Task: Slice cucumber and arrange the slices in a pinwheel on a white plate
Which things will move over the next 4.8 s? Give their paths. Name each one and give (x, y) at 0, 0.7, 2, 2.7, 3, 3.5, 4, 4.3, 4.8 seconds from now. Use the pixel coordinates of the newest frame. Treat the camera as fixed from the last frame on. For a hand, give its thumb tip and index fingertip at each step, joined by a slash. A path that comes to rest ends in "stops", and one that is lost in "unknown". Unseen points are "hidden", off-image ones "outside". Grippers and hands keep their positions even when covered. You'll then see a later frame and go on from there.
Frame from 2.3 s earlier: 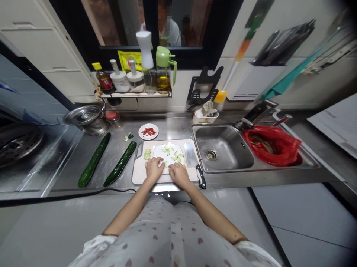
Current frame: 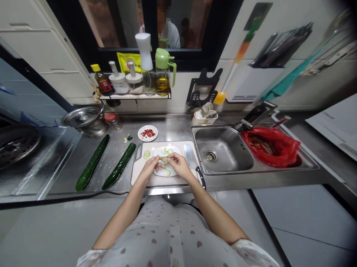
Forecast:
thin cucumber slice: (164, 159) (164, 158) (166, 168) (167, 168) (168, 170) (168, 170) (169, 170) (166, 169) (166, 169)
left hand: (160, 155)/(163, 159) (164, 162)/(161, 158) (163, 168)/(163, 168) (163, 168)/(162, 167) (165, 167)/(163, 167) (165, 167)/(163, 168) (165, 167)/(164, 168) (155, 160)/(154, 161) (147, 157)/(144, 155)
right hand: (167, 158)/(167, 159) (168, 159)/(169, 159) (170, 165)/(170, 166) (172, 163)/(171, 162) (173, 166)/(173, 167) (173, 167)/(173, 167) (173, 167)/(173, 167) (175, 166)/(174, 168) (175, 165)/(174, 167)

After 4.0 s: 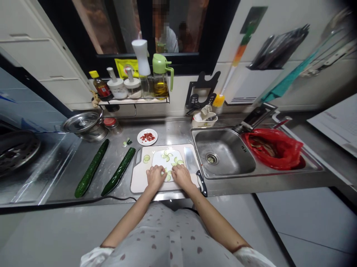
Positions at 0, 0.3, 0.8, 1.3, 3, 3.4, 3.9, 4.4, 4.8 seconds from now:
thin cucumber slice: (146, 159) (146, 159) (146, 159) hidden (157, 164) stops
left hand: (165, 172)/(164, 172) (154, 165)/(154, 165) (146, 162)/(143, 160) unknown
right hand: (172, 171)/(173, 171) (174, 170)/(174, 172) (175, 169)/(173, 172) (173, 169)/(172, 170) (161, 165)/(161, 167) (160, 164)/(160, 166) (160, 166)/(158, 165) stops

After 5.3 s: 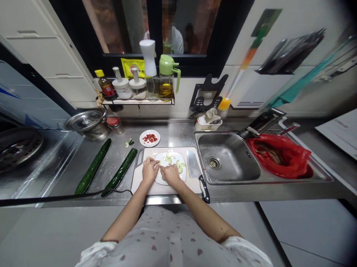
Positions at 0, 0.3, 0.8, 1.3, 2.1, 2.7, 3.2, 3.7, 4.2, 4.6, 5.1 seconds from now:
thin cucumber slice: (148, 159) (148, 159) (148, 159) (148, 159) (155, 161) (161, 163) (163, 159) (160, 160) (160, 160) (159, 159) (160, 164)
left hand: (158, 164)/(159, 162) (158, 164)/(159, 162) (157, 163)/(158, 161) (147, 162)/(145, 158) unknown
right hand: (162, 169)/(162, 169) (162, 169)/(162, 169) (162, 169)/(161, 168) (174, 169)/(172, 168) (174, 168)/(171, 166) (165, 161)/(163, 162) (167, 161)/(167, 164) (164, 163)/(164, 164) (163, 162)/(164, 164) (163, 160)/(166, 160) (162, 162)/(163, 162)

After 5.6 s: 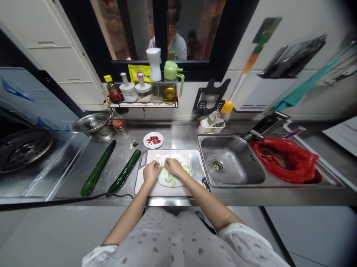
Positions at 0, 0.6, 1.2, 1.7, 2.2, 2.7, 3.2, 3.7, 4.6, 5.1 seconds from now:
left hand: (160, 167)/(159, 166) (160, 167)/(159, 166) (160, 167)/(159, 167) (162, 166)/(159, 162) (162, 166)/(159, 161) (160, 162)/(158, 160) (145, 141)/(144, 140) (151, 140)/(150, 141) (148, 141)/(148, 142) (148, 141)/(149, 140)
right hand: (166, 164)/(166, 165) (166, 164)/(166, 165) (169, 166)/(169, 166) (174, 164)/(173, 164) (184, 167)/(182, 169) stops

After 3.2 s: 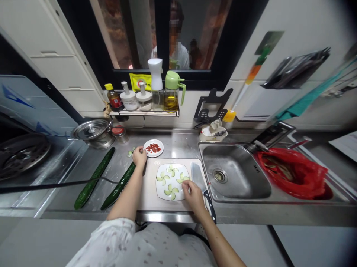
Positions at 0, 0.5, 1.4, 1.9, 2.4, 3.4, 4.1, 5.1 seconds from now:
small red chili piece: hidden hidden (149, 148) (149, 148) (151, 148) (169, 159) (170, 167) (172, 169)
left hand: (144, 150)/(143, 148) (150, 148)/(149, 149) (148, 149)/(147, 150) (147, 149)/(148, 148) (150, 146)/(151, 146) (170, 158)/(169, 150) (166, 165)/(166, 162) (171, 168)/(169, 166)
right hand: (184, 184)/(182, 185) (186, 183)/(184, 185) (186, 183)/(184, 185) (184, 182)/(182, 184) (182, 178)/(180, 180) (171, 159)/(169, 160) (174, 168)/(174, 169) (174, 168)/(174, 169)

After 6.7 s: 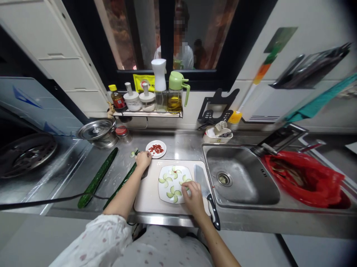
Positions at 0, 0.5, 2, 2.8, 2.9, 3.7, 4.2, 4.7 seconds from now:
small red chili piece: hidden (152, 151) (177, 168) (184, 180) stops
left hand: (150, 155)/(150, 155) (151, 153)/(151, 154) (177, 166)/(176, 168) (182, 179)/(181, 179) stops
right hand: (184, 186)/(181, 187) (188, 187)/(185, 188) (179, 168)/(178, 169) (187, 181)/(186, 182) stops

